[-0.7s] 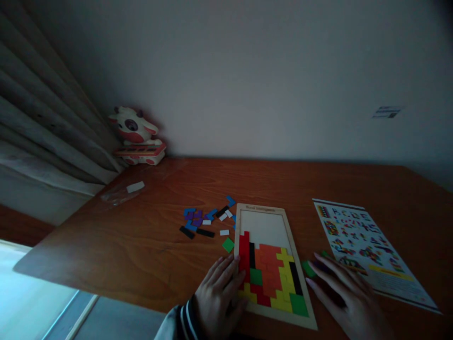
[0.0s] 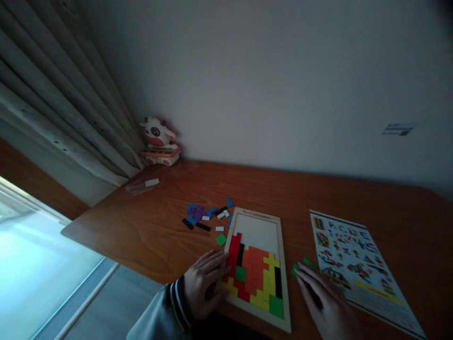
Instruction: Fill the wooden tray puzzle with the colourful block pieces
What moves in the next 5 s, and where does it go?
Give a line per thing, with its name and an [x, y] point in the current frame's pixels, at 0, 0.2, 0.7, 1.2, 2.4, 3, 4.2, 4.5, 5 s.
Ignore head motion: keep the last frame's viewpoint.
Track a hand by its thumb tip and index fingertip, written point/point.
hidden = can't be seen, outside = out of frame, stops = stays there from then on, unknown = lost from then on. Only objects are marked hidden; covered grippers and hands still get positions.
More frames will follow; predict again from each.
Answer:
purple L-shaped block: [294, 274] [294, 274] [294, 274] [294, 274] [294, 274] [294, 274] [294, 274] [329, 298] [312, 287]
green square block: [308, 263] [305, 266] [304, 265] [305, 265] [300, 252] [302, 262] [305, 265] stops
left hand: [223, 291]/[233, 268] [222, 293]/[232, 268] [229, 302]/[235, 265] [232, 239]/[237, 224] [230, 217]/[232, 210] [231, 221]/[233, 219] [235, 227]/[239, 226] stops
right hand: [300, 287]/[296, 269] [303, 286]/[301, 266] [302, 285]/[300, 267] [305, 286]/[304, 268] [301, 260]/[299, 251] [302, 271]/[302, 260] [313, 278]/[314, 266] [310, 285]/[310, 271] [317, 299]/[314, 282]

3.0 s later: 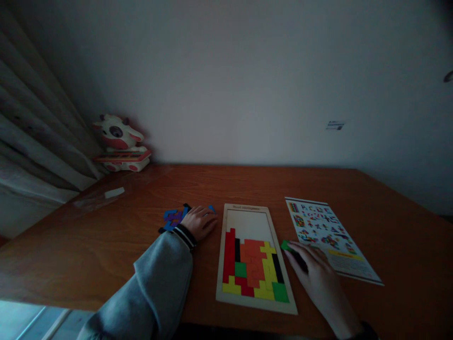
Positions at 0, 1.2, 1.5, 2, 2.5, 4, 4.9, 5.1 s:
purple L-shaped block: hidden [304, 274] [316, 275] [301, 268] [271, 216] [264, 234] [265, 238] [265, 238]
left hand: [216, 221]/[218, 218] [220, 227]/[224, 224] [220, 227]/[224, 225] [222, 229]/[225, 226] [227, 242]/[231, 230] [225, 238]/[228, 227] stops
right hand: [289, 255]/[288, 245] [300, 259]/[298, 248] [298, 267]/[296, 254] [306, 278]/[301, 262] [271, 220]/[268, 215] [267, 232]/[265, 233] [288, 252]/[282, 239] [293, 260]/[285, 247]

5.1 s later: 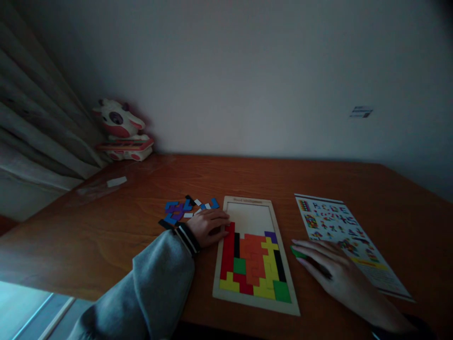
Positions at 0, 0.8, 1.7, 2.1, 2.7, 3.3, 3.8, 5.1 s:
green square block: [299, 252] [300, 242] [272, 214] [271, 216] [275, 212] [265, 210] [268, 218] [269, 221]
green square block: [297, 254] [297, 246] [268, 219] [269, 223] [271, 230] stops
green square block: hidden [199, 229] [209, 226] [244, 208] [252, 215] [256, 213] [265, 210] [266, 211]
left hand: [228, 234]/[232, 224] [197, 234]/[200, 218] [207, 230]/[211, 224] [245, 212]/[246, 210] [252, 221]/[253, 220] [255, 222]/[257, 219] [260, 234]/[265, 226] [255, 222]/[258, 221]
right hand: [303, 263]/[294, 248] [292, 248]/[292, 240] [267, 216]/[264, 216] [265, 217]/[263, 219] [268, 215]/[267, 210] [260, 213]/[256, 207] [267, 207]/[263, 206] [268, 225]/[260, 212]

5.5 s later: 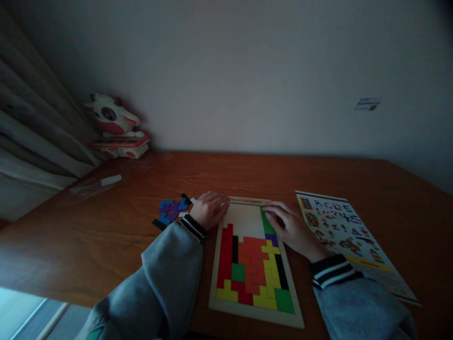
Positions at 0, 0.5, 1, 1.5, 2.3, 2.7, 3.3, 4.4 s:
left hand: [228, 204]/[231, 201] [211, 216]/[212, 199] [211, 214]/[211, 201] [208, 212]/[204, 196] [193, 210]/[191, 195] [181, 213]/[184, 206] [187, 216]/[191, 207] [199, 211]/[200, 202]

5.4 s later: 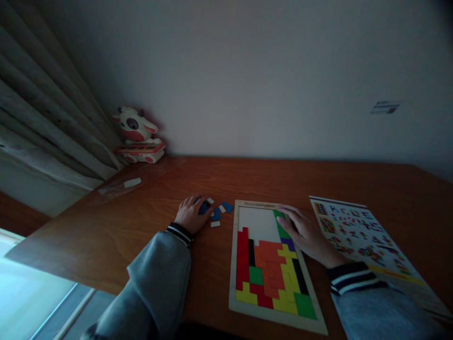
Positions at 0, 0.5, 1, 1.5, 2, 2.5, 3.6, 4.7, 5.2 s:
blue L-shaped block: [204, 209] [202, 209] [202, 210] [202, 212] [212, 212] [256, 213] [258, 238] stops
left hand: [212, 209]/[209, 198] [210, 208]/[209, 199] [212, 209]/[211, 201] [211, 214]/[210, 203] [218, 216]/[218, 206] [256, 226]/[265, 215] [255, 234]/[256, 230] [230, 212]/[227, 201] [228, 205]/[231, 204]
right hand: [280, 221]/[276, 211] [280, 221]/[276, 210] [281, 222]/[276, 210] [280, 222]/[276, 211] [281, 221]/[277, 210] [261, 213]/[256, 208] [263, 236]/[263, 235] [268, 223]/[266, 224] [273, 217]/[271, 217]

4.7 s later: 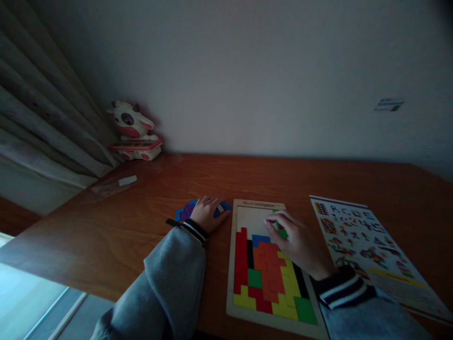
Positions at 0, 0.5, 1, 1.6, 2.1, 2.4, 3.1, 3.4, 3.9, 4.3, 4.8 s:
blue L-shaped block: [226, 206] [224, 209] [222, 212] [255, 222] [253, 229] [254, 234] stops
blue L-shaped block: [214, 215] [214, 215] [214, 215] [214, 215] [214, 215] [214, 215] [214, 215] [214, 215] [217, 209] [244, 221] [244, 224]
left hand: [228, 211]/[225, 200] [226, 204]/[229, 203] [231, 208]/[234, 205] [253, 222]/[249, 219] [248, 220]/[249, 218] [250, 230]/[254, 228] [230, 211]/[232, 208] [219, 221]/[221, 213] [215, 206]/[220, 202] [241, 215]/[244, 213] [238, 217]/[244, 214]
right hand: [268, 224]/[265, 224] [273, 218]/[271, 217] [273, 217]/[270, 217] [261, 229]/[258, 225] [261, 226]/[256, 225] [261, 229]/[256, 229] [259, 230]/[256, 229] [261, 228]/[258, 228] [262, 227]/[258, 226] [259, 230]/[255, 220] [253, 241]/[247, 224]

